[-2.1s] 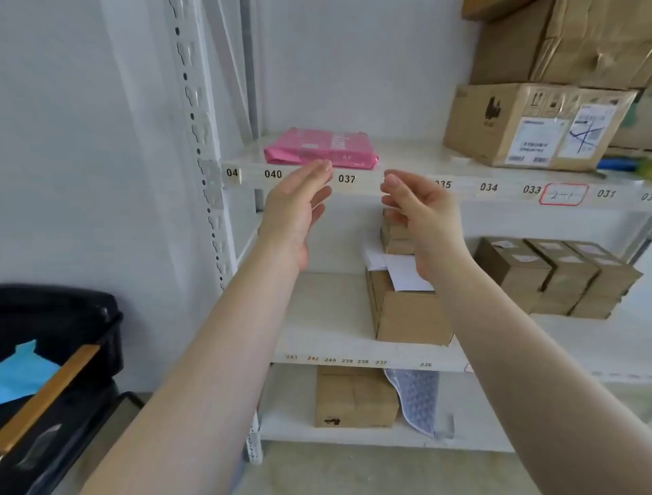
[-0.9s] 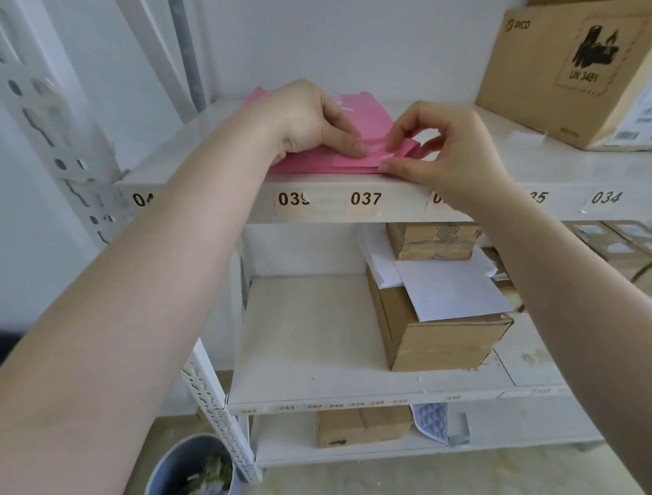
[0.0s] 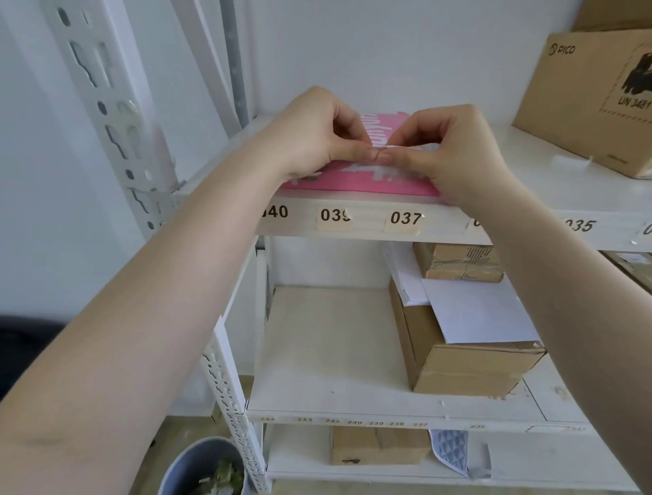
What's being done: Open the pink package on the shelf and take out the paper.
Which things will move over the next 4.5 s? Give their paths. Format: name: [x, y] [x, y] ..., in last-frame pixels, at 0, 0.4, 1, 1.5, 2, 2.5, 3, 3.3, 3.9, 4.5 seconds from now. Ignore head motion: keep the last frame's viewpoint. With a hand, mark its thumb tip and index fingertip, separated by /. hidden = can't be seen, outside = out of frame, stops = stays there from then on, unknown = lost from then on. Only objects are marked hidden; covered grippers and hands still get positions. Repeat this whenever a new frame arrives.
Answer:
pink paper package: [369, 153] [368, 155] [367, 156] [338, 153] [333, 153] [343, 153] [355, 151] [354, 147] stops
stack of white paper: hidden hidden hidden hidden hidden hidden [349, 180] [351, 169] stops
left hand: [384, 157]/[368, 156] [379, 178]/[359, 160] [376, 153]/[352, 156] [325, 190]/[310, 151] [317, 173]/[306, 145] [324, 183]/[323, 175] [343, 172]/[354, 160] [346, 170]/[339, 160] [339, 170]/[332, 163] [341, 174]/[335, 169]
right hand: [373, 154]/[386, 154] [372, 158]/[382, 150] [362, 174]/[375, 161] [340, 176]/[356, 154] [326, 171]/[347, 158] [346, 166]/[357, 152] [347, 194]/[357, 155] [349, 183]/[365, 156] [345, 169]/[374, 149] [355, 153]/[380, 159]

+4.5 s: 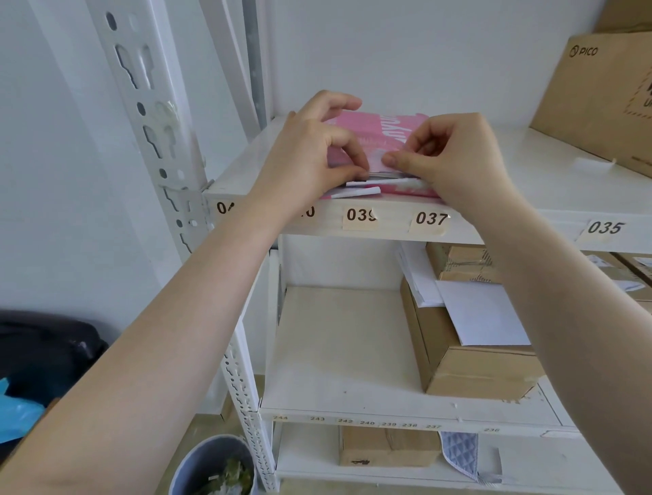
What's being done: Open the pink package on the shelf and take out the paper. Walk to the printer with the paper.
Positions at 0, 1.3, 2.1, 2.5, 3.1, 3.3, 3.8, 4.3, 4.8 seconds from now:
pink paper package: [379, 146] [376, 151] [385, 163] [385, 163] hidden hidden hidden hidden hidden
stack of white paper: [375, 167] [383, 194] [374, 240] [372, 283] [407, 389] [450, 416] outside outside outside
left hand: [367, 174]/[362, 169] [375, 201]/[360, 190] [354, 293]/[346, 292] [335, 312]/[324, 308] [359, 423]/[358, 423] [401, 445]/[399, 443] outside outside outside
right hand: [382, 154]/[407, 159] [388, 202]/[406, 170] [428, 251]/[419, 249] [424, 351]/[409, 347] [443, 459]/[437, 464] outside outside outside outside

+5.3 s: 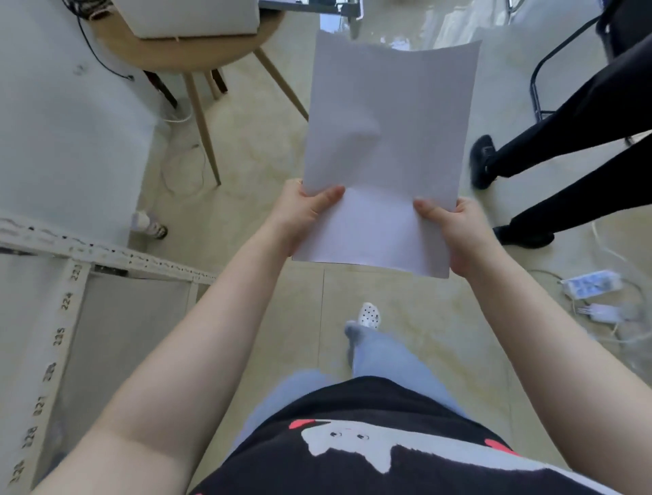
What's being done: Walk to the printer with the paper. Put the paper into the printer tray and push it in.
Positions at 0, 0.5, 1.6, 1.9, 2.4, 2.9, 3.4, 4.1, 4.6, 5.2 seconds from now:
stack of white paper: [383, 161] outside outside outside outside outside outside outside outside outside
left hand: [342, 190]/[344, 191] [396, 18]/[396, 21] outside outside outside outside outside outside outside outside
right hand: [414, 202]/[413, 202] [458, 29]/[455, 31] outside outside outside outside outside outside outside outside

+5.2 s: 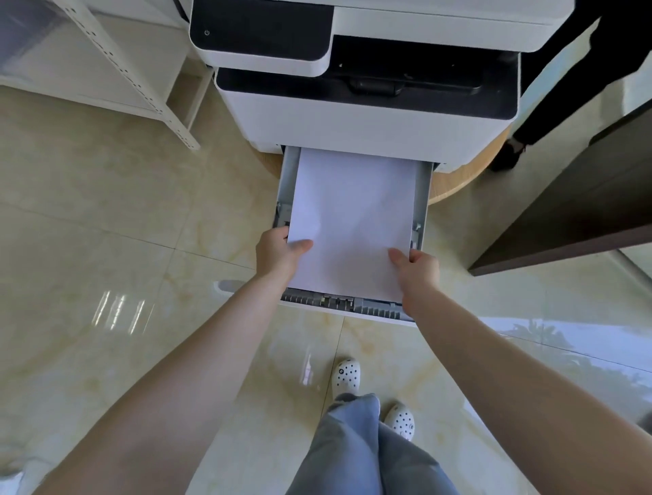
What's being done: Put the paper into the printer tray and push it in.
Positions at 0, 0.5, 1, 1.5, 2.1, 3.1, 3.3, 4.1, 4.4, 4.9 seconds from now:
left hand: [309, 244]/[306, 239] [308, 242]/[295, 248] [307, 246]/[286, 237] [329, 258]/[265, 218] [338, 287]/[278, 215] [302, 223]/[291, 206] [304, 228]/[293, 210] [303, 237]/[282, 213] [315, 264]/[279, 223] [276, 245]/[274, 246]
right hand: [391, 250]/[388, 256] [383, 256]/[387, 257] [383, 263]/[393, 266] [377, 268]/[438, 247] [352, 292]/[430, 250] [392, 239]/[409, 228] [386, 243]/[405, 232] [382, 256]/[417, 236] [376, 273]/[426, 248] [411, 267]/[410, 266]

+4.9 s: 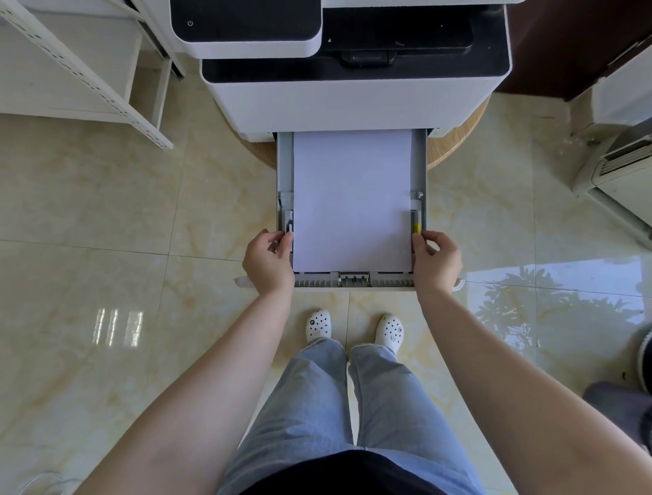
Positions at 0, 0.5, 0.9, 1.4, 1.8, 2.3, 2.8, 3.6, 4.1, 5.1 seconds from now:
stack of white paper: [352, 200] [352, 200] [352, 200] [352, 200] [352, 200] [352, 200] [352, 200] [353, 200] [352, 200] [353, 185]
left hand: [286, 234]/[283, 235] [287, 234]/[286, 233] [289, 230]/[286, 233] [289, 232]/[288, 233] [290, 231]/[287, 235] [310, 248]/[272, 233] [290, 233]/[283, 234] [324, 265]/[266, 231] [323, 261]/[265, 230] [320, 261]/[321, 259]
right hand: [421, 234]/[419, 234] [415, 236]/[411, 240] [415, 230]/[412, 238] [414, 234]/[412, 242] [414, 230]/[411, 237] [401, 239]/[414, 232] [418, 234]/[415, 233] [376, 268]/[428, 231] [376, 263]/[437, 227] [385, 258]/[380, 258]

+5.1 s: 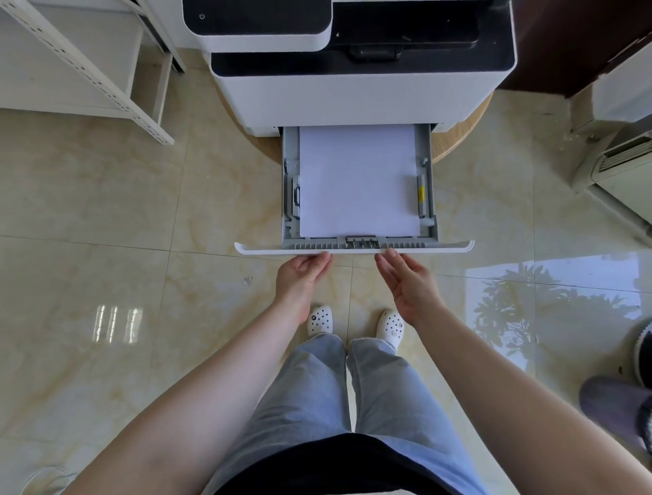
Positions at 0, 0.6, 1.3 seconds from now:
stack of white paper: [359, 180] [357, 137] hidden
grey printer paper tray: [358, 192] [356, 149] [358, 126]
left hand: [326, 254]/[326, 253] [332, 161]/[325, 176] [329, 128]/[325, 146]
right hand: [390, 251]/[385, 252] [378, 163]/[377, 170] [376, 126]/[376, 143]

